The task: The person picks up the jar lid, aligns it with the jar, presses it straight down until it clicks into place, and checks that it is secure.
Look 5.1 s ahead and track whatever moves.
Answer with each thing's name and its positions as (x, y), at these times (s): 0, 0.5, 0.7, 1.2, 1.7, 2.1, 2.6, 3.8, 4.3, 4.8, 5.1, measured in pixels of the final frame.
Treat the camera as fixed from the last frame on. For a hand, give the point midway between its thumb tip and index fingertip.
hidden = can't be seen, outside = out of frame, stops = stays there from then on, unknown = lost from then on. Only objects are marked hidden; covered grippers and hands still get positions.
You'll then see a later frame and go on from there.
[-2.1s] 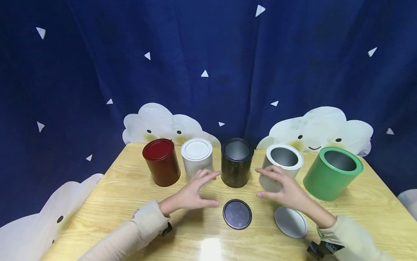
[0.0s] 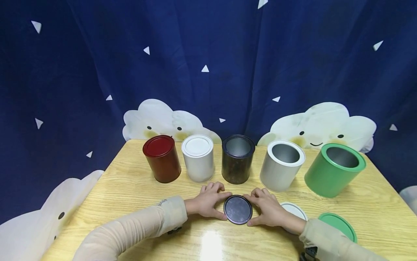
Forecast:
black round lid: (238, 210) (238, 208) (238, 207) (240, 206) (241, 204) (242, 201) (242, 198) (244, 188) (244, 183) (244, 174) (244, 165)
left hand: (232, 206) (232, 205) (232, 203) (233, 202) (235, 200) (235, 199) (234, 195) (233, 187) (234, 182) (234, 173) (235, 165)
right hand: (246, 210) (245, 208) (245, 206) (247, 205) (249, 203) (250, 202) (252, 199) (253, 189) (253, 183) (254, 175) (255, 166)

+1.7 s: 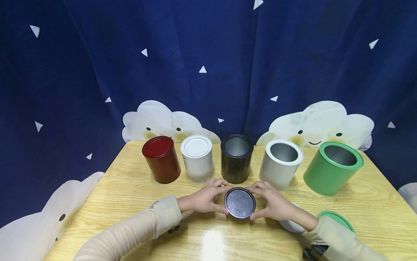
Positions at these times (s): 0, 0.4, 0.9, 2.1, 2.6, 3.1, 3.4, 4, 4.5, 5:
black round lid: (240, 203) (240, 201) (241, 198) (242, 188) (242, 183) (242, 174) (242, 165) (240, 155) (239, 147) (238, 144)
left hand: (234, 200) (234, 198) (233, 195) (232, 186) (233, 181) (233, 172) (233, 164) (232, 154) (231, 147) (230, 143)
right hand: (248, 202) (249, 201) (251, 198) (251, 188) (252, 183) (252, 174) (253, 166) (250, 156) (248, 147) (247, 143)

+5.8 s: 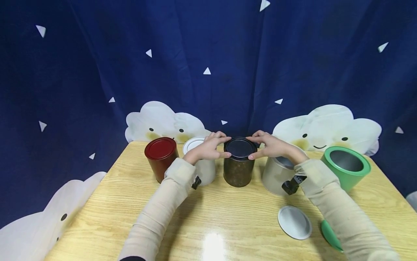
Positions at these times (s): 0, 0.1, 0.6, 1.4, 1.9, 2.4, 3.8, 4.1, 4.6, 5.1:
left hand: (232, 146) (232, 146) (234, 147) (233, 149) (234, 146) (237, 152) (263, 182) (271, 191) (279, 200) (284, 206)
right hand: (250, 147) (250, 147) (250, 148) (250, 149) (252, 148) (265, 149) (304, 183) (310, 189) (310, 204) (304, 216)

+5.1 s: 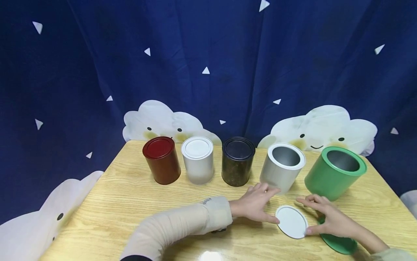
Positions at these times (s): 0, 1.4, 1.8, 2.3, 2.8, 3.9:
white round lid: (292, 222) (291, 222) (293, 219) (297, 216) (301, 210) (304, 195)
left hand: (281, 205) (282, 219) (284, 217) (287, 212) (290, 205) (291, 193)
right hand: (301, 215) (299, 221) (301, 218) (307, 216) (313, 210) (315, 196)

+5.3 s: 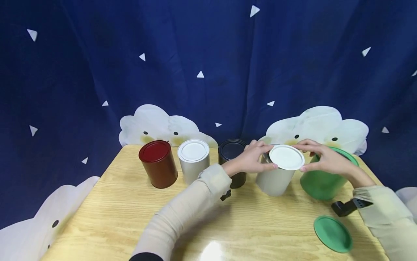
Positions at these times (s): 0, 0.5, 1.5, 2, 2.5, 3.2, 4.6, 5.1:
left hand: (277, 157) (276, 155) (273, 153) (273, 154) (273, 155) (272, 156) (280, 157) (288, 167)
right hand: (297, 158) (292, 155) (289, 155) (290, 155) (291, 157) (292, 158) (310, 160) (327, 172)

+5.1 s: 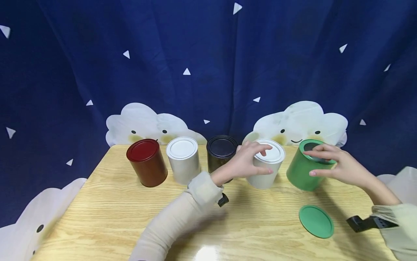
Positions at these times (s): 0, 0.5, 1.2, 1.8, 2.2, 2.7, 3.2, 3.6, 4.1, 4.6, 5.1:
green round lid: (317, 221) (317, 221) (317, 221) (317, 221) (317, 221) (316, 221) (316, 221) (316, 220) (317, 217) (320, 212) (323, 207)
left hand: (273, 160) (284, 176) (300, 198) (306, 205) (306, 209) (310, 218) (308, 220) (308, 220) (310, 215) (314, 208) (315, 203)
right hand: (309, 164) (326, 182) (331, 197) (328, 211) (327, 215) (325, 218) (324, 218) (324, 219) (326, 215) (329, 210) (333, 206)

